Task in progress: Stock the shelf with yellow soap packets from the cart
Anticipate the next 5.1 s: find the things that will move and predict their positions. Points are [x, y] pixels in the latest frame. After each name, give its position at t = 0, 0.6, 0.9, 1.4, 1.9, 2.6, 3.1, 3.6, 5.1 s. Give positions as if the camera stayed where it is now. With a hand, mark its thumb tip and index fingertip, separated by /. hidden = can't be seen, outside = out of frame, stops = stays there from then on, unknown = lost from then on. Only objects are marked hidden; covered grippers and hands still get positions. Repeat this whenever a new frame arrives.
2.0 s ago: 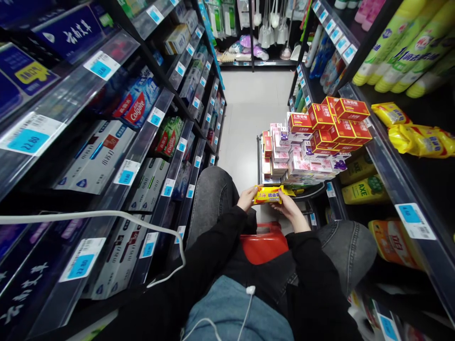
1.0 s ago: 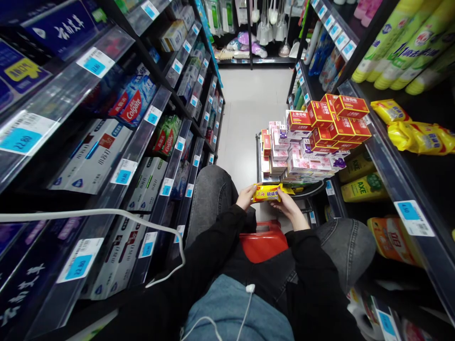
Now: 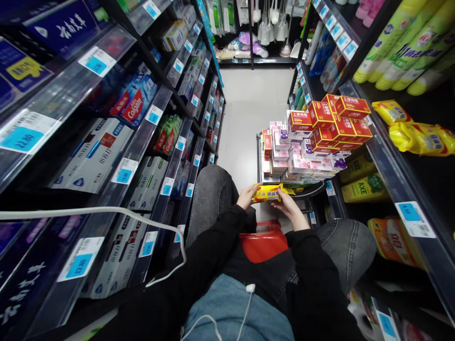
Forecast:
yellow soap packet: [268, 192] [271, 191] [305, 189] [296, 187] stops
yellow soap packet: [402, 136] [402, 136] [402, 136] [402, 136] [404, 130] [317, 178] [274, 200] [268, 195] [271, 193]
left hand: [258, 184]/[263, 184] [260, 185]/[264, 184] [258, 185]/[261, 188] [262, 188]/[263, 191] [266, 192]/[266, 195] [265, 196]/[267, 181] [268, 197]/[266, 193] [261, 186]/[263, 192] [259, 185]/[262, 189]
right hand: [276, 187]/[271, 193] [275, 193]/[276, 187] [312, 192]/[308, 187] [301, 193]/[297, 185] [403, 130]/[424, 130] [320, 171]/[314, 174] [283, 186]/[268, 199] [272, 191]/[271, 195] [272, 197]/[273, 193]

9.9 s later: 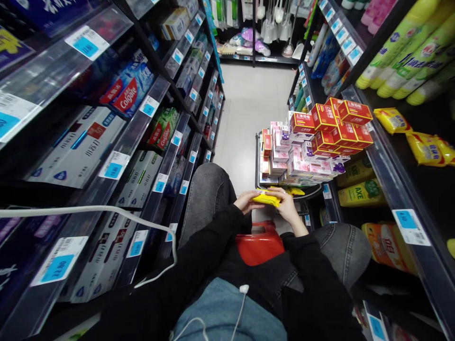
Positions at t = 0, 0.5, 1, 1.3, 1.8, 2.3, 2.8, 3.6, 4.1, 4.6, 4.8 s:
left hand: [261, 194]/[263, 193] [260, 194]/[263, 193] [261, 195]/[259, 192] [262, 198]/[257, 193] [261, 199]/[257, 194] [259, 192]/[254, 185] [260, 190]/[257, 182] stops
right hand: [267, 199]/[265, 194] [269, 199]/[264, 195] [270, 200]/[264, 196] [269, 202]/[262, 199] [269, 203]/[261, 200] [277, 192]/[274, 183] [271, 195]/[270, 192] stops

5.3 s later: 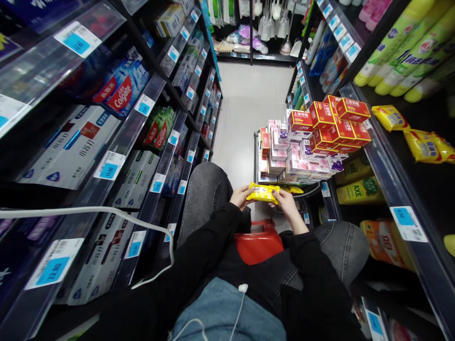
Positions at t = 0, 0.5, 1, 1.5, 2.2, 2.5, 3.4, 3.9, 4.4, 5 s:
left hand: [256, 188]/[257, 186] [256, 193]/[259, 187] [258, 193]/[258, 182] [259, 187]/[262, 187] [255, 190]/[261, 187] [257, 195]/[256, 178] [263, 192]/[261, 190] stops
right hand: [272, 191]/[271, 195] [276, 189]/[275, 192] [279, 192]/[276, 195] [272, 192]/[272, 191] [266, 203]/[265, 194] [274, 199]/[269, 189] [269, 193]/[271, 190] stops

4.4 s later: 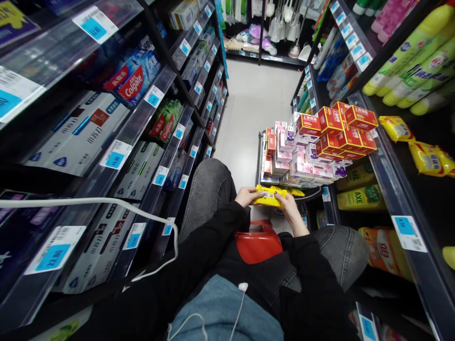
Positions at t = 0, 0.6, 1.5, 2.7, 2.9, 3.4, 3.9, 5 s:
left hand: [268, 193]/[266, 192] [267, 192]/[265, 193] [267, 195]/[263, 191] [270, 204]/[266, 198] [270, 203]/[266, 197] [270, 198]/[267, 195] [265, 194]/[265, 192] [268, 202]/[266, 196]

